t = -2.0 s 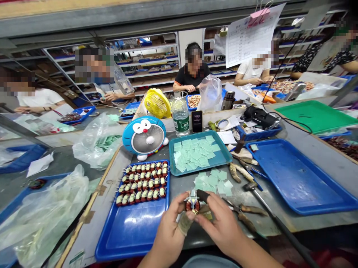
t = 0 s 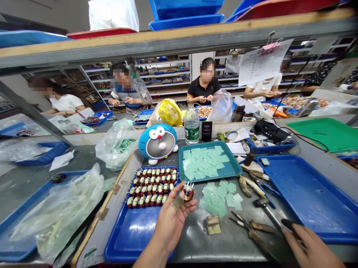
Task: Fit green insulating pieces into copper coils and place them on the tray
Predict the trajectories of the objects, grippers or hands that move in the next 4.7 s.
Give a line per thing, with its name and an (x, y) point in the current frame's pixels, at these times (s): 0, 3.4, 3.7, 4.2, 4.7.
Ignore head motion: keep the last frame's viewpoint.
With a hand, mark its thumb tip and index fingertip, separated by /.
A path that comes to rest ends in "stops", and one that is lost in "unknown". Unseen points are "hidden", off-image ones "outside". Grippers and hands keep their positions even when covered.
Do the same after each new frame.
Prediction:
copper coil with green insulator: (187, 194) (185, 196) (189, 193) (202, 199) (202, 202)
small black-handled hammer: (286, 232) hidden (277, 217) (293, 234) (293, 234)
left hand: (185, 192)/(183, 185) (185, 196)/(184, 184) (189, 196)/(185, 183) (206, 203)/(197, 185) (200, 206)/(202, 188)

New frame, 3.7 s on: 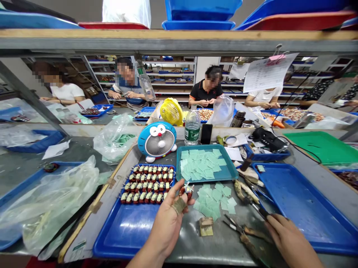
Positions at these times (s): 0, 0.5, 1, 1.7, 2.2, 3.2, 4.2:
copper coil with green insulator: (186, 192) (199, 198) (199, 201) (199, 202) (205, 207) (203, 215) (209, 220)
small black-handled hammer: (270, 223) (284, 241) stops
left hand: (187, 194)/(182, 181) (203, 202)/(194, 185) (197, 205)/(200, 188) (197, 204)/(197, 187) (204, 208)/(204, 202) (209, 221)/(210, 212) (212, 230)/(211, 213)
right hand: (264, 222)/(262, 218) (209, 214)/(209, 195) (203, 212)/(205, 201) (204, 210)/(207, 209) (208, 213)/(205, 206) (219, 230)/(216, 221) (215, 230)/(214, 220)

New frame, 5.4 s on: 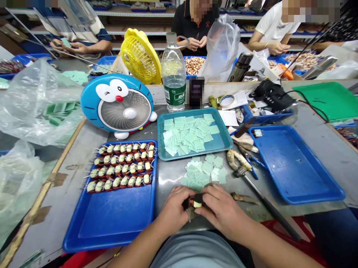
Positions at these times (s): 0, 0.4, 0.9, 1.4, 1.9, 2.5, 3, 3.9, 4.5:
copper coil with green insulator: (196, 203) (196, 203) (195, 203) (196, 203) (198, 204) (186, 259) (166, 262) (169, 246) (170, 245)
small black-handled hammer: (268, 204) (268, 204) (268, 204) (268, 204) (268, 204) (268, 204) (268, 204) (243, 224) (218, 245)
left hand: (198, 208)/(199, 201) (197, 207)/(197, 203) (198, 208)/(198, 203) (201, 217)/(196, 189) (196, 206)/(198, 200) outside/(190, 238) outside/(163, 247) (176, 247)/(166, 238) (176, 246)/(167, 239)
right hand: (199, 208)/(203, 208) (198, 211)/(202, 207) (197, 213)/(199, 207) (212, 212)/(209, 194) (207, 215)/(206, 203) outside/(194, 258) (222, 215)/(219, 201) unknown

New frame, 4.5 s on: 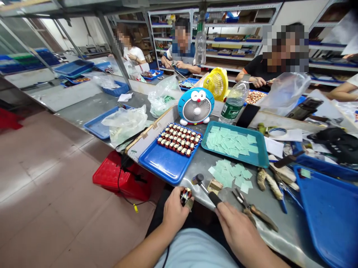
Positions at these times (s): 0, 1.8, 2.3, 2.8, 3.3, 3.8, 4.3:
copper coil with green insulator: (186, 196) (202, 185) (227, 186) (250, 188) (240, 178) (248, 177) (248, 177)
small black-handled hammer: (224, 211) (294, 242) (322, 251) stops
left hand: (190, 199)/(186, 192) (201, 198)/(202, 178) (227, 203)/(228, 178) (241, 189)/(247, 166) (238, 172)/(238, 167) (240, 182)/(239, 167) (240, 182)/(240, 167)
right hand: (215, 213)/(212, 216) (287, 240)/(285, 237) (261, 224)/(259, 220) (254, 192)/(248, 184) (238, 184)/(245, 178) (256, 184)/(251, 171) (256, 185)/(251, 171)

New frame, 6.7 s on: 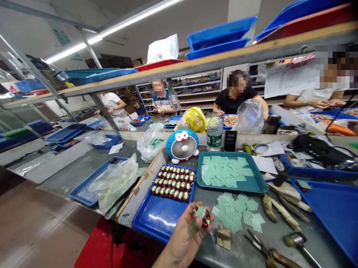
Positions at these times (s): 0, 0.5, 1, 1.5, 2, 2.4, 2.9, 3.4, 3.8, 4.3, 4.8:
copper coil with green insulator: (204, 217) (208, 220) (215, 235) (207, 227) (210, 224) (211, 224) (211, 226) (213, 228) (216, 232) (217, 234) (218, 230)
blue-handled pliers: hidden hidden outside (229, 240) (222, 232) (223, 230) (229, 223) (232, 229) (235, 231) (240, 232) (233, 240)
left hand: (203, 219)/(202, 206) (202, 220)/(205, 210) (214, 240)/(213, 222) (204, 232)/(206, 211) (209, 231)/(206, 211) (211, 232)/(207, 214) (208, 233)/(207, 212) (206, 226)/(214, 211) (209, 228)/(219, 217) (210, 228)/(221, 219) (212, 228)/(218, 214)

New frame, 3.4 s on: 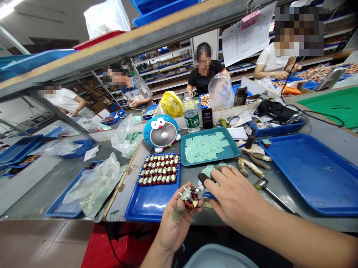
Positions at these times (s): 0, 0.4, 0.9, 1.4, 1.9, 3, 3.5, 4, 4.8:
copper coil with green insulator: (190, 199) (193, 201) (195, 203) (195, 199) (196, 199) (198, 198) (201, 198) (203, 201) (208, 192)
blue-handled pliers: (209, 194) (212, 195) (215, 195) (210, 202) (212, 202) (214, 201) (214, 199) (215, 201) (226, 197)
left hand: (182, 200)/(191, 185) (186, 200)/(196, 188) (187, 200)/(198, 190) (189, 199)/(195, 186) (192, 200)/(196, 186) (194, 198)/(198, 188) (193, 197)/(198, 187) (196, 198)/(205, 191) (213, 196)/(204, 185)
right hand: (210, 195)/(210, 191) (212, 195)/(212, 192) (217, 193)/(218, 191) (212, 203)/(210, 200) (214, 203)/(212, 201) (215, 198)/(218, 202) (215, 199)/(214, 195) (216, 196)/(218, 197) (214, 198)/(212, 183)

